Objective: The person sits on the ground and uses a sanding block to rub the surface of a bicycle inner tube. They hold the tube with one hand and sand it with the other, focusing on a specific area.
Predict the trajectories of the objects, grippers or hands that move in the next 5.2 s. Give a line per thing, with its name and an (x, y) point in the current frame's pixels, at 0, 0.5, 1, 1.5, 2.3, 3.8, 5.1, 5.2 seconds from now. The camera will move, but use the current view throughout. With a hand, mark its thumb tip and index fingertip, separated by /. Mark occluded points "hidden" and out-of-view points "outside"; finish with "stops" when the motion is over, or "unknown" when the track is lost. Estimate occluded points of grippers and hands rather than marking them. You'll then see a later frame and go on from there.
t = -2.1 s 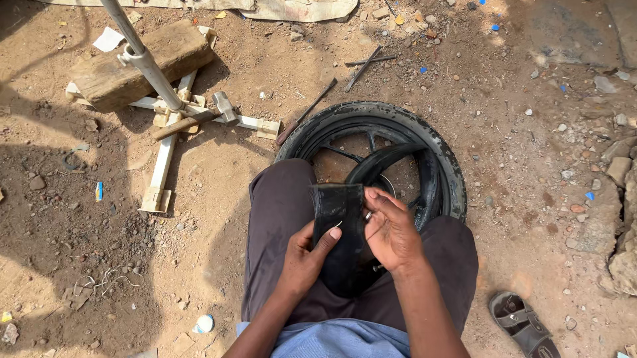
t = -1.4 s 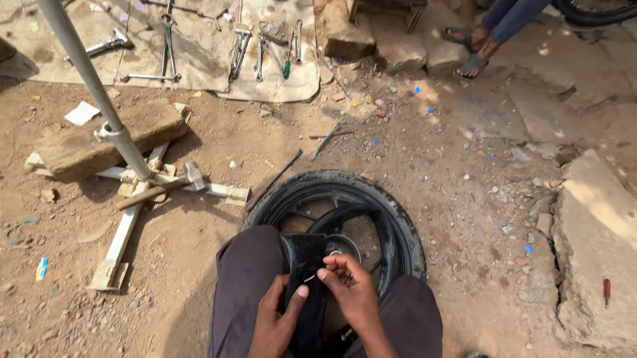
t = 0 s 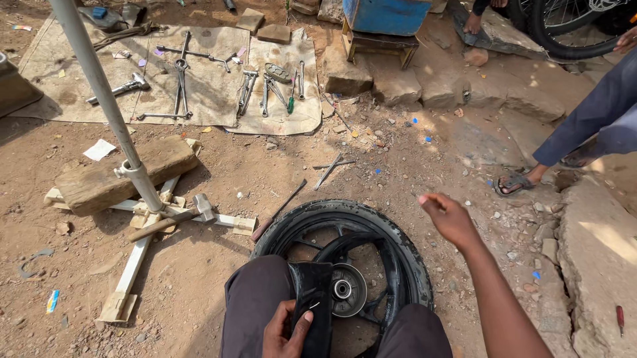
black rubber inner tube: (313, 298) (309, 311) (319, 311) (314, 318) (315, 313) (306, 325) (300, 332) (289, 325)
small thin white stick: (315, 305) (309, 308) (322, 306) (317, 311) (317, 310) (303, 316) (297, 324) (285, 317)
left hand: (307, 313)/(306, 308) (303, 316)/(303, 316) (316, 317)/(312, 318) (314, 324)/(309, 323) (312, 318)/(308, 324) (300, 322)/(298, 312) (287, 292)/(295, 300) (275, 289)/(289, 294)
right hand: (420, 204)/(421, 203) (401, 309)/(406, 306) (404, 312)/(409, 311) (409, 311)/(413, 310) (400, 310)/(410, 300) outside outside outside

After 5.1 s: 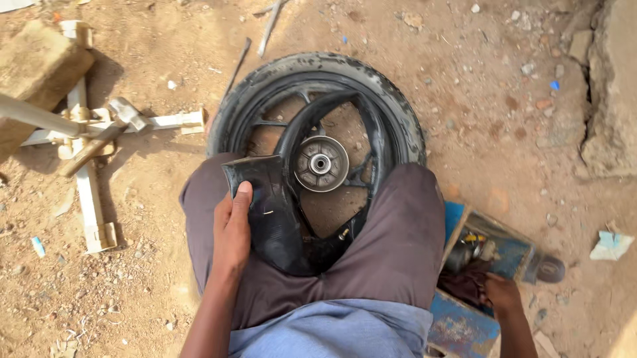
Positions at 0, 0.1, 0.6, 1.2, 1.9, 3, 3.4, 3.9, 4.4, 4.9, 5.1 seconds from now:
black rubber inner tube: (274, 219) (255, 219) (263, 137) (164, 140) (196, 195) (204, 223) (195, 210) (188, 195) (172, 192) (196, 216) (196, 206)
small thin white stick: (268, 212) (247, 212) hidden hidden hidden (211, 235) (220, 247) (221, 247) (223, 247) (224, 247) hidden
maroon cloth rag: (466, 285) (490, 265) (205, 184) (238, 224) (286, 204) (234, 188) (249, 248) (233, 237) (217, 217) (205, 210) (238, 227)
left hand: (242, 185)/(259, 187) (225, 187)/(248, 184) (199, 198)/(233, 192) (165, 124)/(176, 107) (172, 166)/(181, 177) (185, 193)/(189, 204) (180, 192)/(189, 200) (179, 192)/(186, 198) (181, 193)/(186, 196) (181, 193)/(188, 198) (185, 195)/(192, 204)
right hand: (481, 270)/(476, 265) (502, 261)/(499, 253) (234, 230)/(237, 208) (262, 208)/(273, 206) (273, 207)/(274, 196) (218, 202)/(230, 205) (224, 266)/(239, 253) (242, 267)/(205, 246) (234, 245)/(194, 233) (224, 205)/(212, 193) (243, 255)/(217, 243)

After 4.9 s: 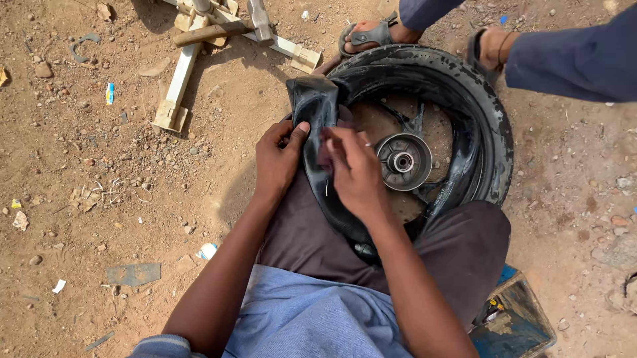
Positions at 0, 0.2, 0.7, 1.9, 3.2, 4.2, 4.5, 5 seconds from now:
black rubber inner tube: (318, 149) (331, 139) (337, 108) (330, 134) (327, 161) (327, 161) (327, 161) (346, 173)
small thin white stick: (326, 189) hidden hidden (337, 177) (327, 181) (327, 181) (327, 181) (337, 195)
maroon cloth rag: (331, 149) (349, 177) (357, 152) (344, 144) (351, 135) (309, 249) (356, 107) (398, 279)
left hand: (303, 122)/(298, 129) (305, 125)/(299, 137) (307, 123)/(297, 136) (306, 117)/(299, 123) (289, 259)/(247, 264) (287, 249)/(253, 248) (285, 246)/(252, 236) (329, 203)/(288, 160)
right hand: (350, 154)/(347, 139) (332, 205)/(320, 182) (332, 195)/(317, 164) (352, 146)/(355, 146) (353, 162)/(356, 164) (308, 226)/(324, 234) (357, 118)/(361, 142) (404, 273)/(406, 261)

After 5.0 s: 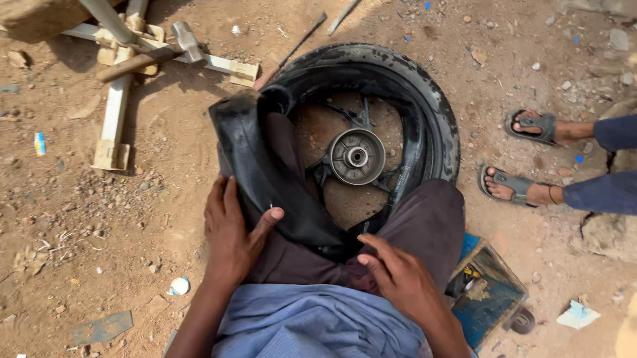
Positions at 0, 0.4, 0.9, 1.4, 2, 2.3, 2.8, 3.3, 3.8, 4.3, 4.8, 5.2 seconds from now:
black rubber inner tube: (267, 184) (350, 171) (314, 179) (284, 172) (280, 159) (272, 145) (274, 196) (280, 201) (322, 201) (337, 204) (349, 194) (348, 191)
small thin white stick: (272, 206) (330, 187) (306, 200) (297, 207) (303, 48) (354, 130) (399, 201) (424, 240) hidden hidden hidden hidden
maroon cloth rag: (360, 271) (461, 307) stops
wooden sanding block: hidden hidden hidden hidden hidden hidden hidden hidden hidden hidden (479, 324) (636, 345)
left hand: (277, 212)/(228, 178) (319, 215)/(269, 166) (307, 225)/(304, 211) (293, 230)/(294, 212) (316, 231)/(318, 200) (310, 234)/(314, 194) (307, 285)/(300, 237) (275, 260)/(265, 227) (278, 233)/(271, 212) (281, 221)/(272, 195) (294, 208)/(295, 181) (294, 207)/(293, 182)
right hand: (369, 262)/(370, 249) (494, 307)/(485, 312) (376, 245)/(384, 238) (292, 213)/(298, 207) (303, 67)/(305, 81) (257, 20)/(268, 32) (262, 47)/(267, 52) (442, 252)/(445, 252) (450, 309)/(459, 291) (429, 311)/(441, 312) (462, 322)/(492, 331) (550, 329)/(599, 352)

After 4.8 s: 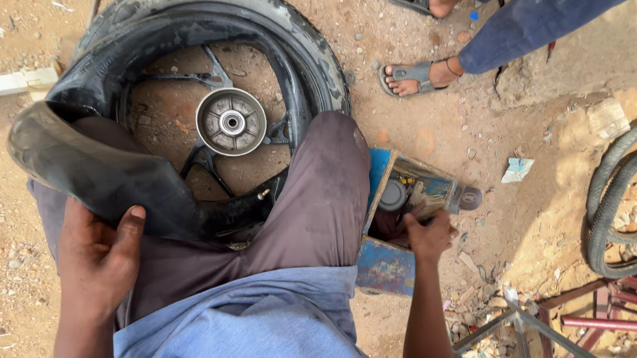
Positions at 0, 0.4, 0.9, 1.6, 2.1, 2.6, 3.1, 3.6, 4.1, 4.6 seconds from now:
black rubber inner tube: (114, 184) (110, 177) (102, 179) (51, 183) (129, 191) (113, 198) (88, 183) (72, 181) (101, 184) (111, 194)
wooden sanding block: (426, 209) (548, 174) (444, 172) (112, 206) (233, 221) (163, 165) (174, 283) (151, 230) (113, 152) (159, 132)
left hand: (137, 209)/(116, 177) (137, 207)/(115, 179) (157, 218)/(139, 210) (154, 252)/(154, 228) (177, 253)/(177, 241) (173, 246)/(170, 235) (162, 248)/(159, 227) (173, 248)/(172, 232) (184, 248)/(180, 237) (174, 249)/(162, 223)
right hand: (410, 214)/(439, 209) (473, 193)/(518, 196) (448, 192)/(477, 173) (36, 159)/(38, 90) (182, 164)/(195, 113) (89, 130)/(98, 73) (104, 213)/(86, 165) (87, 189)/(77, 144) (50, 107)/(48, 67) (102, 73)/(111, 51)

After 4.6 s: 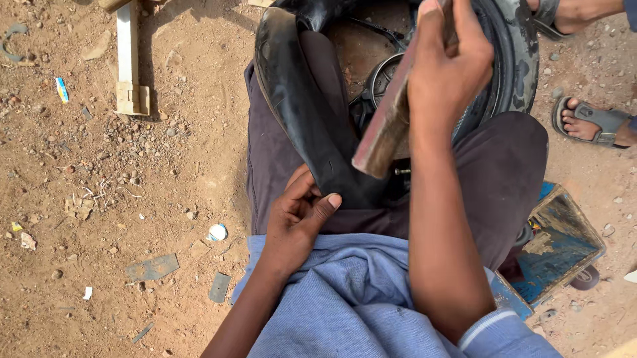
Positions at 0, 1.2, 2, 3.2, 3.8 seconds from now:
black rubber inner tube: (314, 134) (310, 133) (300, 116) (296, 112) (308, 124)
wooden sanding block: (396, 99) (370, 77) (354, 99) (339, 121) (403, 116)
right hand: (392, 32)/(403, 15) (378, 7)/outside (351, 58)/(395, 0) (326, 76)/(354, 33) (372, 89)/(404, 49)

